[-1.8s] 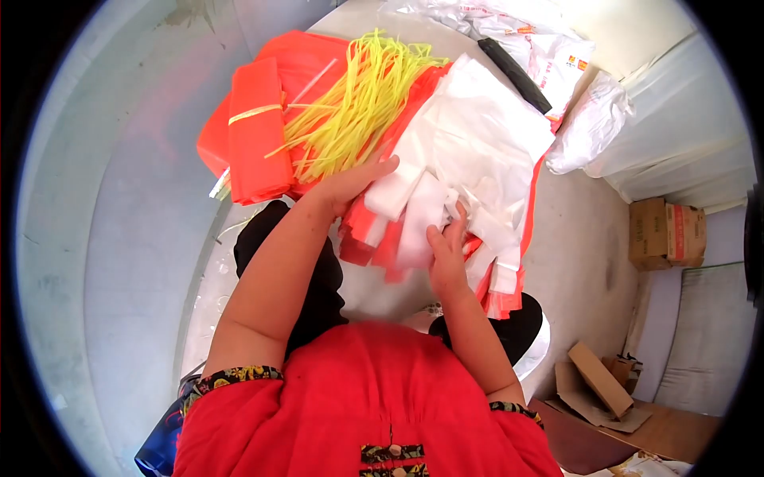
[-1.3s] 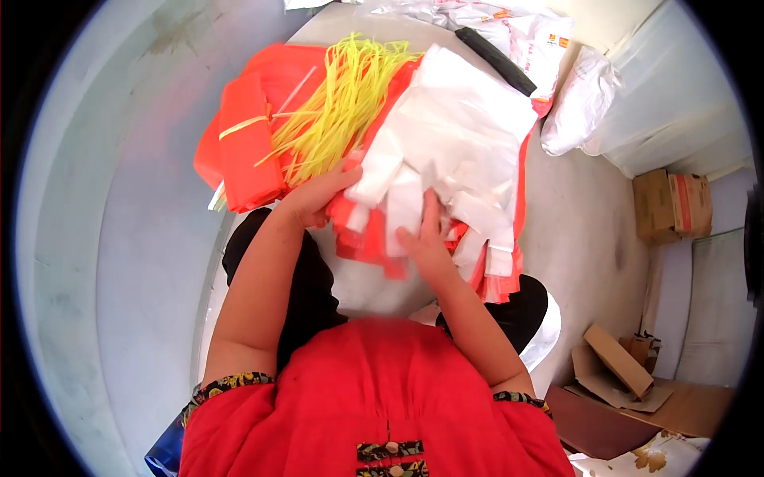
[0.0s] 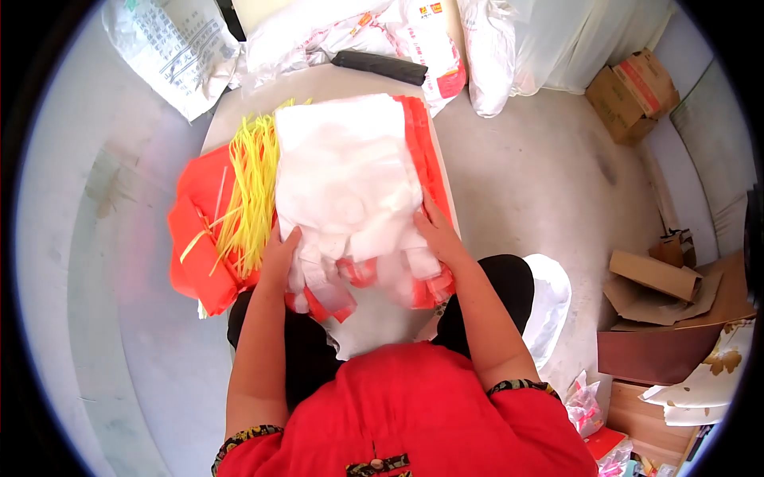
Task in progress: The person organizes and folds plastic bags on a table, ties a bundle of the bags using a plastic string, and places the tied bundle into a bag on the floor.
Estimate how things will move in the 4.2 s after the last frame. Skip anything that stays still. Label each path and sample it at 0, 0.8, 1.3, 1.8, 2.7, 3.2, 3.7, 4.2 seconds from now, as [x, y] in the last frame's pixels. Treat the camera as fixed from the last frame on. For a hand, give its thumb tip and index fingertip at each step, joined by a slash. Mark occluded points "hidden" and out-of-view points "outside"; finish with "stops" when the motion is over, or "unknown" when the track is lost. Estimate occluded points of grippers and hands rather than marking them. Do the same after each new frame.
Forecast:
stack of white and red plastic bags: [356, 191] [365, 198] [368, 200] [370, 195] [380, 196] [382, 196] [398, 199] [383, 196]
left hand: [296, 228]/[290, 216] [300, 229]/[287, 213] [358, 268]/[357, 218] [361, 255]/[377, 209] [383, 285]/[401, 229] [387, 262]/[415, 238] [417, 262]/[412, 239] [384, 223]/[385, 220]
right hand: [415, 213]/[421, 186] [467, 236]/[461, 221] [455, 227]/[454, 210] [447, 243]/[451, 217] [444, 253]/[457, 221] [449, 264]/[458, 222] [397, 304]/[400, 250] [443, 257]/[443, 244]

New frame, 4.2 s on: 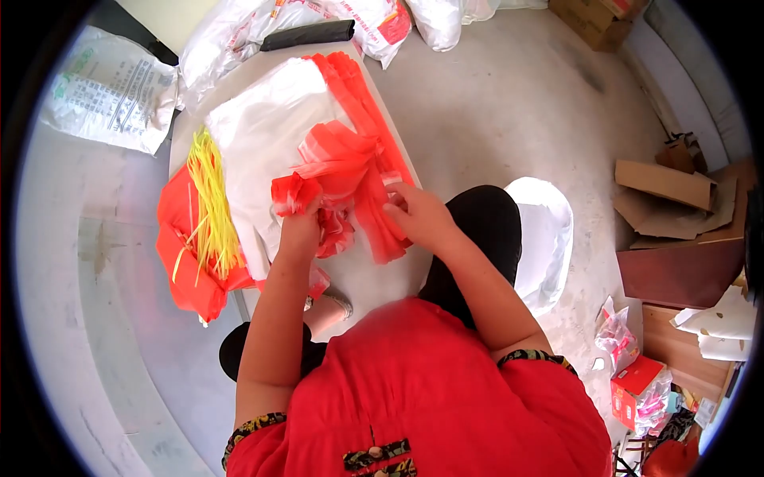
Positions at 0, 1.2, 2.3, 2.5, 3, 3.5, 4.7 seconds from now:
left hand: [317, 187]/[322, 184] [336, 205]/[331, 186] [297, 175]/[294, 169] stops
right hand: [389, 205]/[390, 191] [300, 229]/[294, 184] [374, 185]/[368, 163] [366, 190]/[369, 174] [367, 210]/[368, 206] [373, 222]/[364, 213] [419, 171]/[410, 162]

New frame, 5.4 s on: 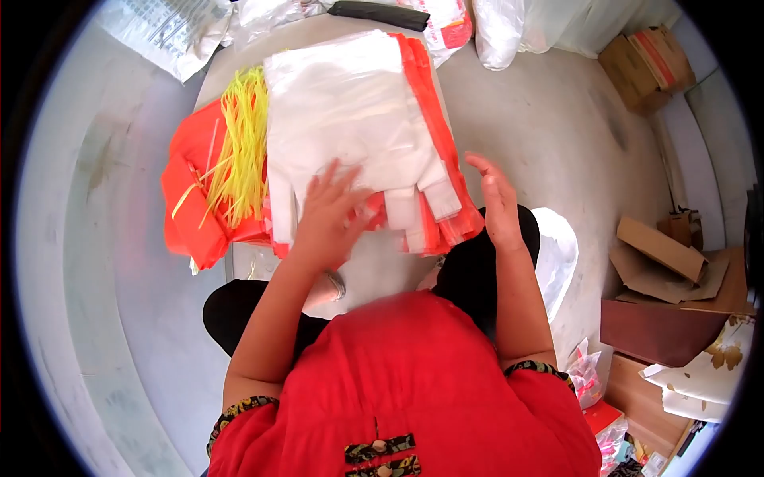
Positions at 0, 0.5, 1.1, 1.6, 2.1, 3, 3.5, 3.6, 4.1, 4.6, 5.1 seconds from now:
stack of white and red plastic bags: [356, 141] [345, 141] [324, 139] [317, 126] [327, 123] [303, 145] [304, 147] [305, 149] [291, 156] [293, 151] [287, 149]
left hand: [357, 216]/[366, 193] [322, 211]/[284, 168] [271, 195]/[261, 172] [273, 162]/[266, 141] [273, 159]/[266, 139] [268, 199]/[265, 166] [261, 219]/[265, 201] [268, 218]/[271, 201] [266, 219]/[276, 220] [258, 204]/[269, 195] [295, 240]/[316, 211]
right hand: [482, 176]/[473, 154] [414, 191]/[429, 155] [306, 188]/[278, 168] [297, 94]/[296, 69] [314, 78]/[317, 57] [329, 224]/[299, 219] [320, 229]/[292, 232] [318, 230]/[289, 232] [297, 248]/[271, 224] [303, 173]/[304, 160] [313, 150]/[302, 150]

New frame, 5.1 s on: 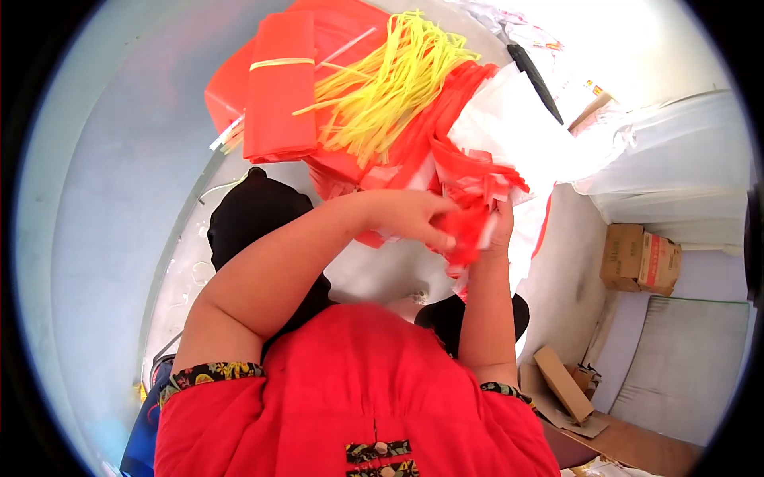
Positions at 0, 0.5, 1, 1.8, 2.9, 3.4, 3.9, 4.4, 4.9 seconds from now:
left hand: [448, 248]/[459, 228] [446, 223]/[436, 218] [448, 277]/[437, 246] [441, 274]/[455, 250] [418, 217]/[427, 180] [418, 181]/[419, 167] [417, 216]/[417, 209] [424, 206]/[428, 197] [425, 255]/[418, 240]
right hand: [496, 181]/[479, 166] [506, 189]/[482, 173] [506, 184]/[480, 168] [507, 187]/[483, 170] [508, 187]/[485, 170] [504, 187]/[485, 170] [503, 188]/[479, 173] [494, 188]/[477, 174] [472, 192]/[465, 169]

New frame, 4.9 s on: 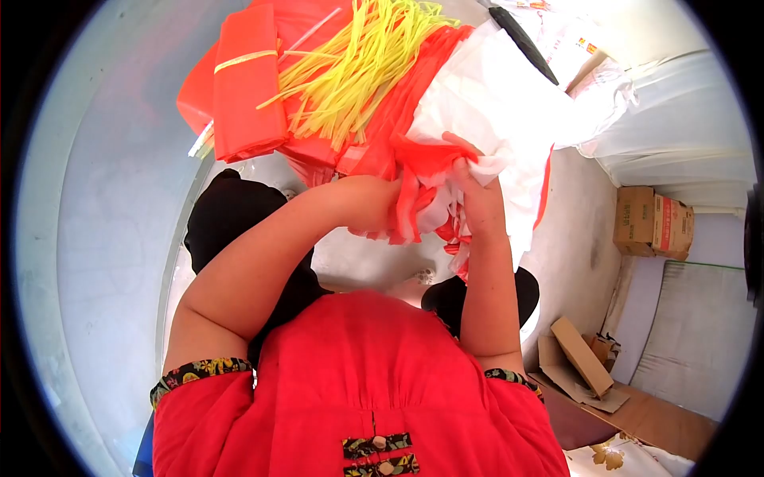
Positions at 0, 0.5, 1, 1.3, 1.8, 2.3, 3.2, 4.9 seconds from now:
stack of white and red plastic bags: [468, 131] [466, 133] [470, 139] [465, 137] [461, 136] [463, 139] [470, 146] [478, 147]
left hand: [407, 235]/[401, 219] [359, 242]/[392, 241] [421, 141]/[420, 94] [436, 141]/[438, 96] [429, 133]/[436, 92] [430, 132]/[429, 91] [437, 127]/[433, 79] unknown
right hand: [450, 161]/[443, 138] [456, 180]/[450, 155] [542, 196]/[559, 181] [524, 185]/[538, 174] [514, 202]/[536, 185] [483, 238]/[496, 208] [519, 252]/[528, 236] unknown

